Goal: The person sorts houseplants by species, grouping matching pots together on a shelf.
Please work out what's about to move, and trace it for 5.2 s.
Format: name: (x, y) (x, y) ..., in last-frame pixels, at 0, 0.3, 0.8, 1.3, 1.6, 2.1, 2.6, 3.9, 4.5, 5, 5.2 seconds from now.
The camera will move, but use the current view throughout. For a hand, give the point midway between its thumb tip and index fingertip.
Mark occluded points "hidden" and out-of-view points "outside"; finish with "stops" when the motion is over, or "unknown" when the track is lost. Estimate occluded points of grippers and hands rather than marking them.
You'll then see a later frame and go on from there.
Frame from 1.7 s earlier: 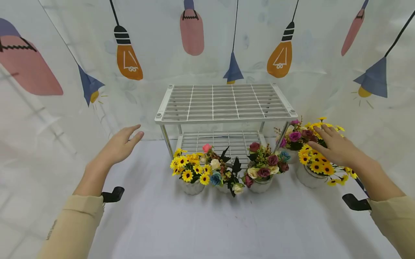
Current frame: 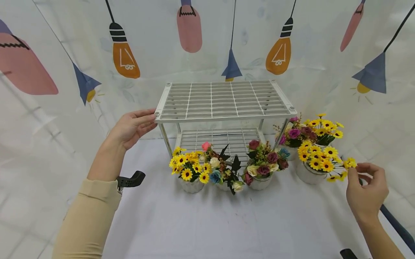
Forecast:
white pot of sprawling sunflowers: (316, 163) (316, 163) (316, 163) (316, 163) (316, 163) (316, 163) (323, 160) (317, 105) (253, 80) (212, 69) (202, 69)
right hand: (354, 165) (347, 177) (317, 183) (313, 171) (312, 169) (311, 169) (314, 167) (306, 112) (242, 89) (201, 81) (190, 81)

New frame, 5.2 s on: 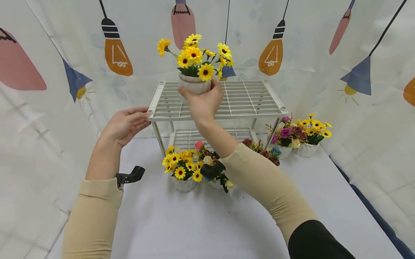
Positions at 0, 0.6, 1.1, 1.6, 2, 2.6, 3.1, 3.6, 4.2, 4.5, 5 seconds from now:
white pot of sprawling sunflowers: (196, 68) (184, 69) (182, 71) stops
right hand: (184, 80) (177, 78) (170, 78) (177, 82) (199, 97) (266, 127) (295, 141) (296, 151) (285, 154) (282, 147) (281, 147)

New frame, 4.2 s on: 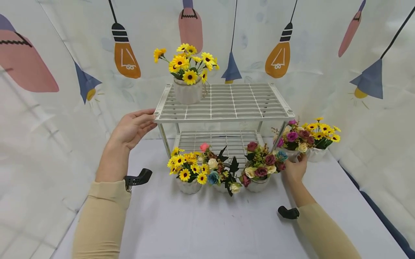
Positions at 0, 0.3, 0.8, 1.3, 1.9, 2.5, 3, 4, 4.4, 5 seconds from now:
white pot of magenta and cream roses: (294, 141) (294, 141) (295, 141) (301, 139) (323, 124) (331, 89) (308, 70) (239, 69) (230, 69) (228, 69)
right hand: (292, 157) (289, 151) (288, 151) (292, 147) (317, 131) (320, 104) (295, 86) (232, 82) (224, 82) (224, 80)

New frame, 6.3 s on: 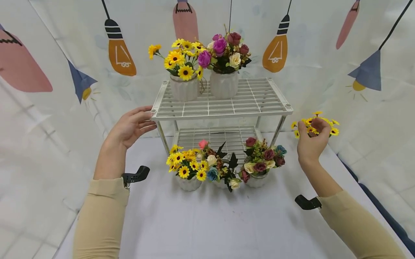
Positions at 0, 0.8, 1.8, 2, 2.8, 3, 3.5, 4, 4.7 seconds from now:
white pot of compact sunflowers: (317, 132) (317, 132) (314, 135) (316, 136) (325, 116) (325, 109) (328, 82) (307, 59) (281, 59)
right hand: (305, 119) (318, 140) (311, 142) (312, 142) (319, 123) (320, 117) (324, 92) (303, 71) (275, 70)

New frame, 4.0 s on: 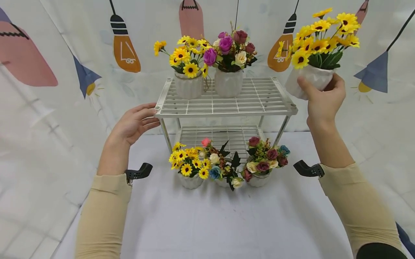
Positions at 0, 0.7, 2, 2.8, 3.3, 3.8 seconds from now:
white pot of compact sunflowers: (317, 58) (288, 58) (270, 62) stops
right hand: (310, 71) (281, 70) (266, 69) (299, 89) (304, 132) (287, 162)

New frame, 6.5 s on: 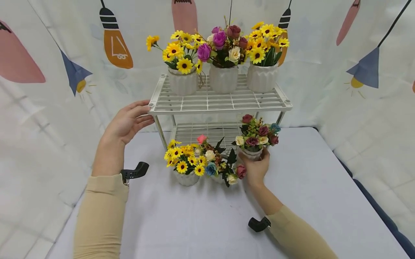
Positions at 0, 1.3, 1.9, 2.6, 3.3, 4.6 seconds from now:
right hand: (247, 149) (246, 147) (240, 163) (232, 167) (226, 164) (221, 170)

